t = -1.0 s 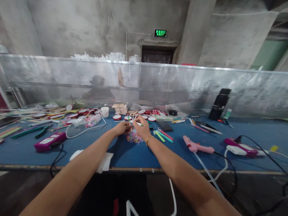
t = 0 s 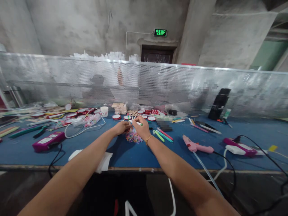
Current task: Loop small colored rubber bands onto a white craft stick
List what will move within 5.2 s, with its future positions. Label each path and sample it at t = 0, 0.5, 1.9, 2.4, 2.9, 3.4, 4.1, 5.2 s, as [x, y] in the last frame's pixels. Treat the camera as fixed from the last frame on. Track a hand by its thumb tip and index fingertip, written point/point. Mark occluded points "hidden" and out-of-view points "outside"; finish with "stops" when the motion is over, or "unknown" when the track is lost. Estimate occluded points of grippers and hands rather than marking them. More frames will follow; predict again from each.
right hand: [134, 121]/[134, 123] [134, 120]/[134, 123] [134, 121]/[134, 124] [136, 120]/[136, 123] [135, 120]/[134, 123] [136, 119]/[134, 120] [134, 118]/[133, 116] [133, 119]/[135, 121]

